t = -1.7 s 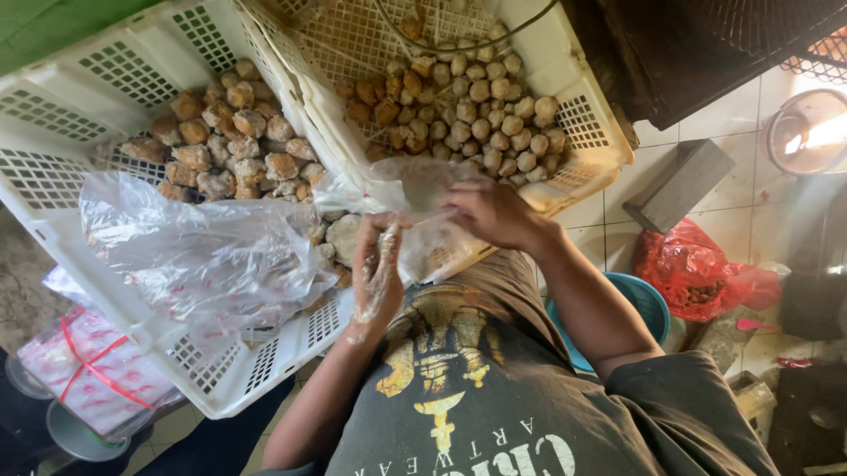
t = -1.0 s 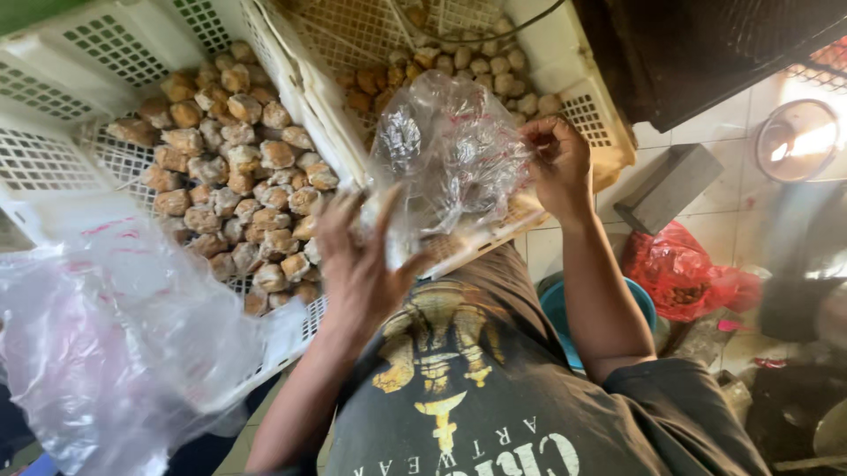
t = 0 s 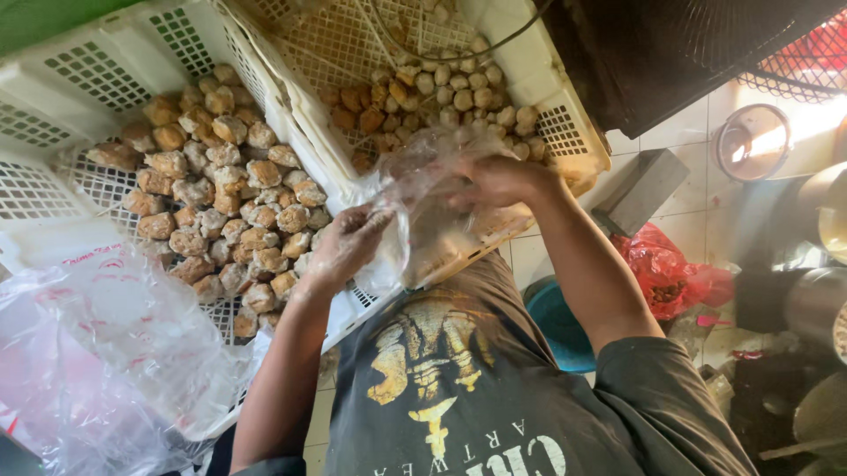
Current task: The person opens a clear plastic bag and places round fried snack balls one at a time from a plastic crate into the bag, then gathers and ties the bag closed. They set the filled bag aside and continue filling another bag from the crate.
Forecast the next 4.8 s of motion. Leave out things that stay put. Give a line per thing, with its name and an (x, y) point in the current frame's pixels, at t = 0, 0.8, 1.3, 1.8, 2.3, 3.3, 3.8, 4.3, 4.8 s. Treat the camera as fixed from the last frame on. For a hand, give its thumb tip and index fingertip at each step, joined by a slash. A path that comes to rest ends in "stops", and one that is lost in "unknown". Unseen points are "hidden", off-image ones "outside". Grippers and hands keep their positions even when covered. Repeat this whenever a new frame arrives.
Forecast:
clear plastic bag: (426, 198) (439, 187) (379, 178) (419, 191) (404, 182) (414, 186) (406, 189) (402, 182) (400, 191)
round pale snack ball: hidden hidden hidden hidden (500, 125) (474, 147) hidden hidden hidden
left hand: (390, 218)/(390, 218) (385, 175)/(408, 166) (366, 188)/(389, 189) (397, 263)/(403, 251) (366, 221)/(370, 193) (377, 224)/(382, 194) (358, 218)/(369, 191) (370, 216)/(380, 187) (352, 217)/(366, 196)
right hand: (465, 201)/(450, 169) (522, 165)/(517, 149) (415, 173)/(411, 189) (480, 150)/(477, 147) (483, 143)/(489, 129) (464, 156)/(472, 144) (498, 122)/(511, 108) (480, 122)/(490, 105) (459, 99)/(471, 72)

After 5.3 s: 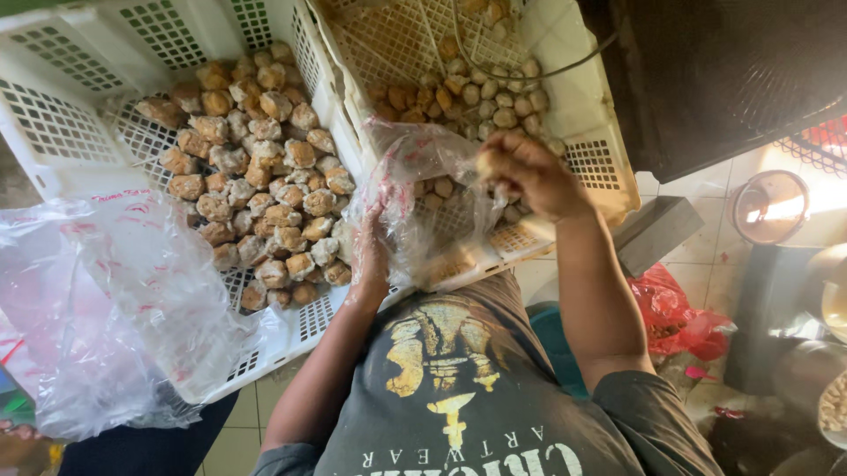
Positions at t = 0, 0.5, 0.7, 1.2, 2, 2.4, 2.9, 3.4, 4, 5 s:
clear plastic bag: (426, 192) (422, 188) (427, 182) (414, 175) (427, 187) (426, 171) (416, 164) (428, 179) (430, 185) (424, 173)
round pale snack ball: hidden hidden hidden hidden hidden (501, 116) (446, 190) hidden hidden hidden
left hand: (374, 206)/(384, 189) (367, 204)/(332, 190) (417, 224)/(406, 195) (423, 233)/(400, 177) (422, 242)/(399, 177) stops
right hand: (480, 153)/(474, 156) (481, 131)/(492, 107) (478, 138)/(481, 112) (440, 185)/(440, 157) (458, 174)/(449, 169) (486, 126)/(494, 99) (446, 193)/(449, 164) (475, 156)/(478, 138) (497, 154)/(500, 146) (461, 209)/(447, 176)

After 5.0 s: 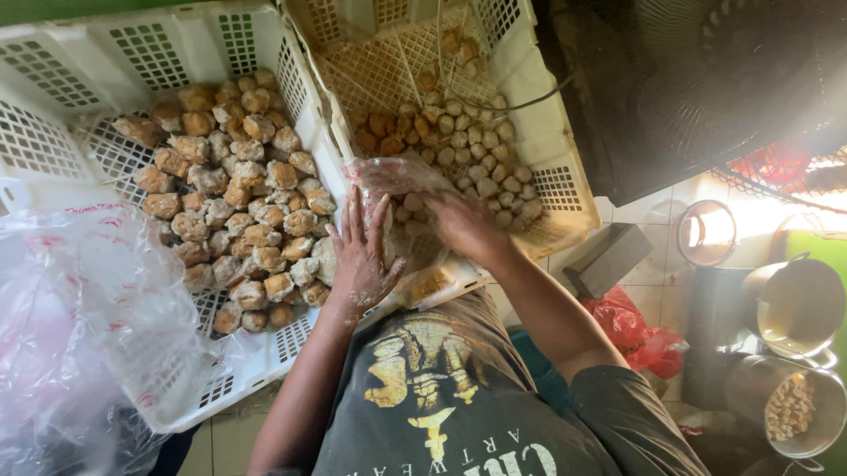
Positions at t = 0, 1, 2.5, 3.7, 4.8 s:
clear plastic bag: (404, 196) (394, 207) (409, 214) stops
right hand: (438, 231)/(424, 200) (416, 228)/(415, 214) (480, 214)/(473, 196) (471, 182)/(476, 156) (438, 184)/(436, 180)

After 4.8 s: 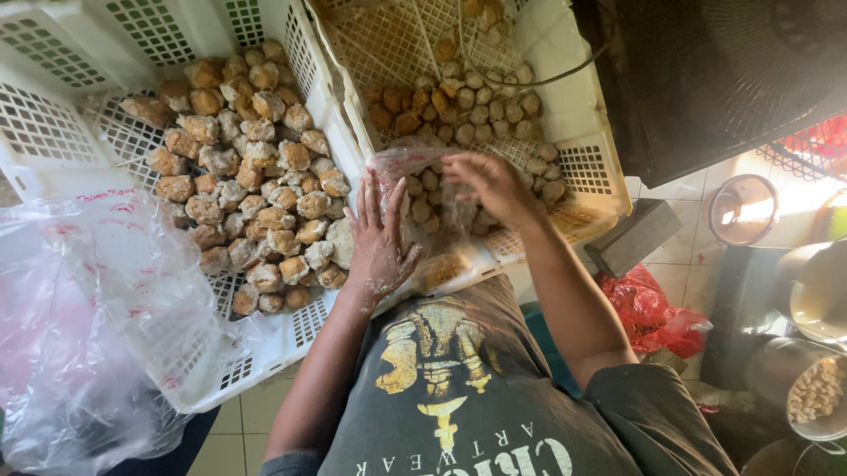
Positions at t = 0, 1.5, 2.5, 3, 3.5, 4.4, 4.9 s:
right hand: (459, 160)/(456, 156) (420, 223)/(423, 182) (441, 196)/(436, 179) (467, 155)/(465, 148) (475, 134)/(480, 102) (441, 218)/(438, 189) (474, 159)/(477, 144)

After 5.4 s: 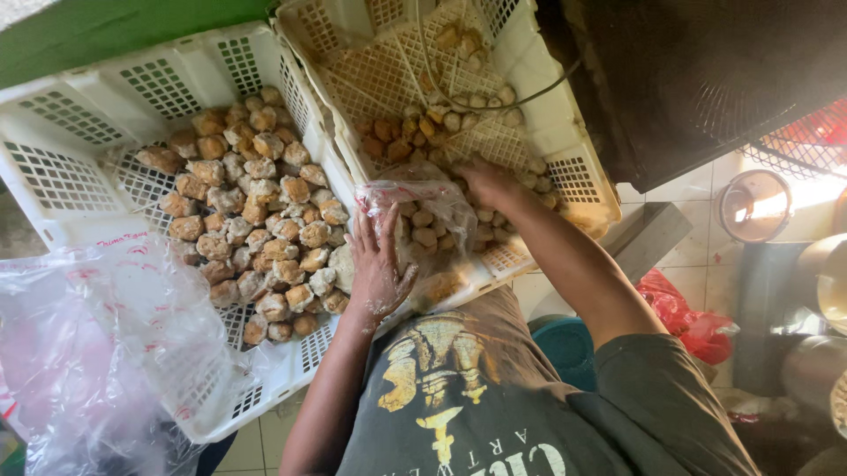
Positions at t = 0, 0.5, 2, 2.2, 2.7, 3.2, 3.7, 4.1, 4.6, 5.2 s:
clear plastic bag: (421, 212) (404, 207) (417, 214) (405, 209) (416, 214) (413, 213) (402, 210) (417, 216) (423, 211) (427, 208)
round pale snack ball: hidden hidden (470, 150) (419, 223) hidden hidden hidden hidden hidden hidden
round pale snack ball: hidden hidden hidden hidden hidden (457, 141) (430, 220) hidden hidden hidden
left hand: (417, 268)/(392, 206) (422, 264)/(395, 203) (417, 271)/(394, 207) (417, 269)/(394, 207) (416, 268)/(392, 205) (411, 268)/(389, 205) (414, 268)/(389, 207) (415, 268)/(390, 205) (427, 263)/(398, 201) (433, 254)/(405, 194)
right hand: (453, 179)/(449, 155) (419, 216)/(421, 206) (463, 171)/(464, 153) (428, 233)/(428, 213) (471, 139)/(474, 121) (452, 150)/(454, 116) (414, 232)/(421, 208) (440, 181)/(446, 175) (456, 170)/(465, 136) (445, 145)/(442, 132)

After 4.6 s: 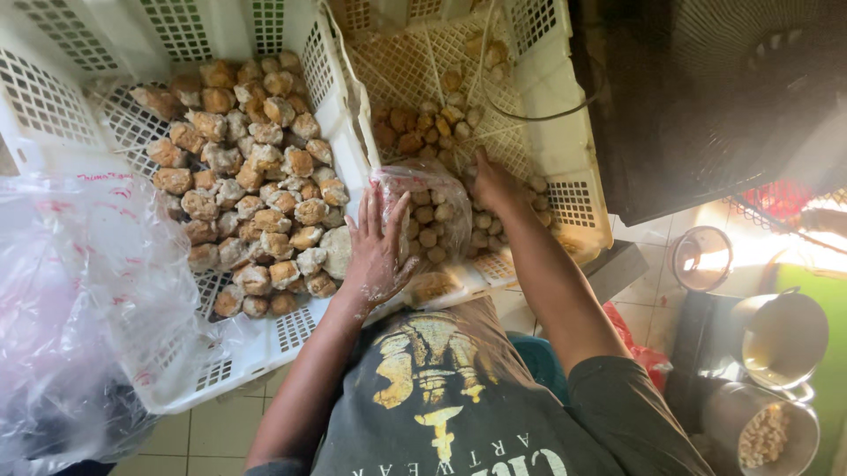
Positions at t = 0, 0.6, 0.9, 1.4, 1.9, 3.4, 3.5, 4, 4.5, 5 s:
clear plastic bag: (426, 209) (431, 206) (429, 206) (427, 208) (425, 208) (429, 224) (425, 224) (434, 230) (434, 247) (436, 242)
left hand: (419, 261)/(404, 194) (427, 253)/(412, 188) (425, 252)/(411, 186) (423, 257)/(409, 191) (419, 255)/(405, 190) (392, 247)/(381, 228) (396, 247)/(387, 236) (376, 246)/(371, 223) (362, 284)/(362, 273) (373, 285)/(384, 285)
right hand: (459, 176)/(473, 145) (457, 148)/(455, 136) (458, 144)/(463, 111) (456, 178)/(453, 180) (453, 172)/(442, 148) (453, 239)/(467, 219) (454, 249)/(469, 244) (510, 234)/(511, 241) (520, 267)/(521, 280) (435, 165)/(426, 135)

